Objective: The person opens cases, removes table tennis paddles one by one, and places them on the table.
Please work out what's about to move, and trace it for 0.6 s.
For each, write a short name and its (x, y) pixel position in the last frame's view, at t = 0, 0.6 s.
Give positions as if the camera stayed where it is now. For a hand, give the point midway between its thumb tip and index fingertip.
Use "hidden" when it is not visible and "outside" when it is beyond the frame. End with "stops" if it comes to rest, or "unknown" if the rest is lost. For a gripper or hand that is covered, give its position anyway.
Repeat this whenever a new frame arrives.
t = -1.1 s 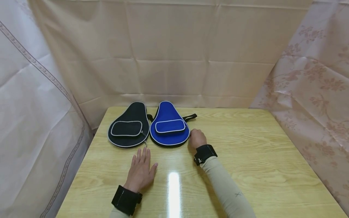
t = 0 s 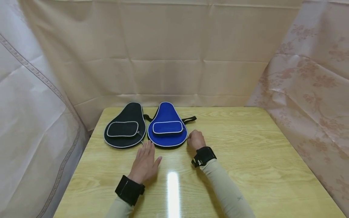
blue paddle case: (167, 126) (180, 131)
right hand: (189, 141) (203, 144)

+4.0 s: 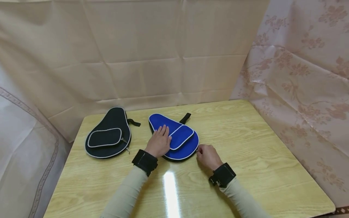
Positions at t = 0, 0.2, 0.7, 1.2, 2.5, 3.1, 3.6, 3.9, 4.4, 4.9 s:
right hand: (199, 154) (206, 151) (210, 143) (209, 139) (205, 153) (205, 154) (205, 153) (205, 153) (208, 144) (207, 135)

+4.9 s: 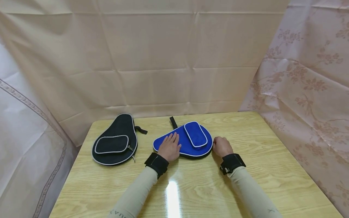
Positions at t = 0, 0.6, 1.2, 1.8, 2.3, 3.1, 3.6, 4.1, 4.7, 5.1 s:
right hand: (215, 146) (214, 150) (203, 161) (200, 161) (203, 162) (211, 150) (207, 140) (205, 142) (195, 153) (194, 154)

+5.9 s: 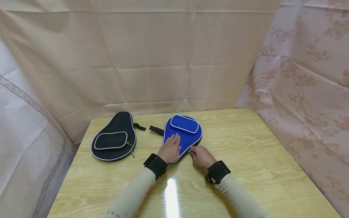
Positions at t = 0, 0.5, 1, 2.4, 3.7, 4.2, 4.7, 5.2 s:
right hand: (191, 154) (195, 155) (194, 146) (193, 163) (190, 168) (195, 166) (202, 166) (196, 170)

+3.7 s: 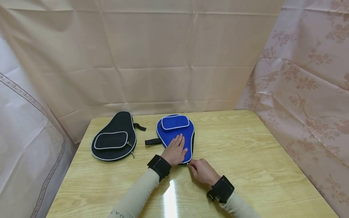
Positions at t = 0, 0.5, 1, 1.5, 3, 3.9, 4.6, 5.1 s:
right hand: (190, 169) (196, 167) (202, 167) (197, 171) (187, 169) (197, 141) (197, 141) (197, 136)

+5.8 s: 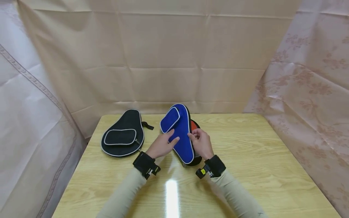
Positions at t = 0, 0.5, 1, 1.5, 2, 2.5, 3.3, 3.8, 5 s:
blue paddle case: (181, 133) (173, 136) (165, 138) (164, 139) (164, 139) stops
red table tennis paddle: (194, 127) (194, 127) (194, 127) (194, 127) (194, 127) (180, 132) (182, 131) (194, 129) (256, 130)
left hand: (177, 134) (162, 132) (149, 134) (145, 137) (144, 137) (144, 136) (144, 137) stops
right hand: (190, 134) (169, 139) (153, 146) (149, 150) (163, 142) (185, 137) (185, 136) (197, 135) (259, 137)

